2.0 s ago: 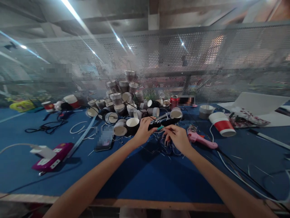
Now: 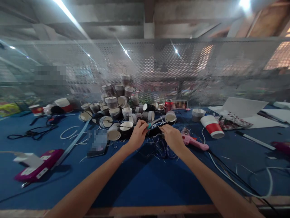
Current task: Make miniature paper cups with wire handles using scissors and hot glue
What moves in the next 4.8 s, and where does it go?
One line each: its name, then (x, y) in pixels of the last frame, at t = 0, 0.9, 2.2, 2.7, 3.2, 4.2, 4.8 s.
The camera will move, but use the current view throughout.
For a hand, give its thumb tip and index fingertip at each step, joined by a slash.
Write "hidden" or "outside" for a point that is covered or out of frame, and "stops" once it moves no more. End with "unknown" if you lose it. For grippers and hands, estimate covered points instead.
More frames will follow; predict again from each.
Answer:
blue-handled scissors: (161, 147) (159, 146) (173, 143) (163, 138) (165, 137) (173, 132) (169, 133)
small teal tool: (149, 125) (154, 122) (149, 118) (149, 117) (151, 118) (144, 115) (147, 104)
short piece of thin wire: (158, 127) hidden (182, 147) (170, 141) (170, 141) (175, 143) hidden
left hand: (147, 127)/(148, 130) (152, 123)/(152, 127) (148, 118)/(148, 123) (148, 119)/(148, 123) (149, 121)/(149, 124) (144, 114)/(145, 118) (145, 107)/(146, 112)
right hand: (163, 129)/(160, 130) (161, 149)/(166, 139) (178, 127)/(167, 147) (172, 123)/(160, 141) (168, 125)/(162, 140) (182, 124)/(165, 135) (161, 127)/(162, 134)

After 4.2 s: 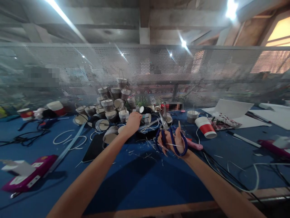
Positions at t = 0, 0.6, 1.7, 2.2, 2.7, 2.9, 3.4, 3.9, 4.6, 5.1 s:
blue-handled scissors: (169, 134) (165, 135) (165, 134) (166, 134) (164, 131) (163, 130) (162, 136) stops
small teal tool: (141, 117) (145, 107) (150, 116) (151, 116) (151, 113) (153, 114) (143, 102) (149, 115) (137, 121) (137, 120)
short piece of thin wire: (171, 145) hidden hidden hidden hidden hidden (148, 116) (146, 122) (146, 115) (147, 113)
left hand: (141, 117)/(142, 120) (142, 110)/(144, 115) (149, 116)/(149, 122) (149, 117)/(149, 123) (150, 115)/(151, 118) (152, 115)/(152, 115) (142, 103)/(140, 103) (149, 117)/(142, 125) (145, 109)/(144, 117) (143, 107)/(144, 111)
right hand: (178, 126)/(162, 137) (158, 129)/(159, 136) stops

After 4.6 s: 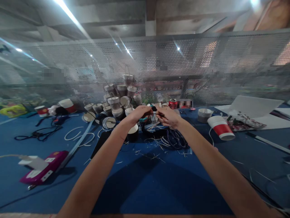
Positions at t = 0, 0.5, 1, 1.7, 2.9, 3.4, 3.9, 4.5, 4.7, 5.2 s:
left hand: (152, 107)/(152, 115) (151, 105)/(152, 109) (147, 102)/(149, 112) (150, 105)/(150, 110) (151, 108)/(148, 115) (152, 107)/(149, 117) (150, 106)/(148, 111) (153, 108)/(151, 113) stops
right hand: (155, 104)/(159, 118) (166, 97)/(161, 115) (163, 100)/(158, 111) (157, 105)/(164, 117) (151, 110)/(158, 120) (153, 108)/(162, 119) (161, 106)/(163, 113) (159, 104)/(164, 115) (158, 105)/(163, 115) unknown

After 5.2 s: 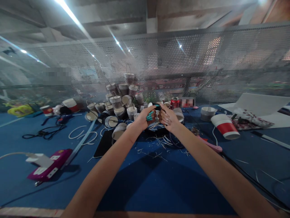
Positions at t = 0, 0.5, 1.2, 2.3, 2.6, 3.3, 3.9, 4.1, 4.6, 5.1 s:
small teal tool: (150, 116) (149, 118) (147, 118) (148, 117) (149, 115) (128, 111) (129, 111) (129, 111) (129, 114) (130, 114)
short piece of thin wire: (158, 108) (157, 108) (157, 109) (158, 109) (157, 109) (131, 115) (130, 115) (132, 115) (132, 118) (132, 119)
left hand: (156, 106)/(152, 112) (155, 107)/(153, 112) (153, 108)/(148, 112) (154, 107)/(150, 112) (155, 105)/(152, 113) (132, 112)/(130, 116) (130, 110)/(128, 113) (132, 112)/(131, 114) (132, 113)/(131, 116) (132, 114)/(130, 120)

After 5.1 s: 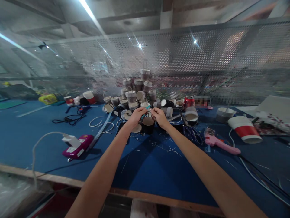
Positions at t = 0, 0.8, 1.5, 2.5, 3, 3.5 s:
left hand: (150, 108)/(147, 113) (150, 109)/(145, 114) (149, 112)/(145, 116) (150, 112)/(150, 115) (152, 110)/(153, 116) unknown

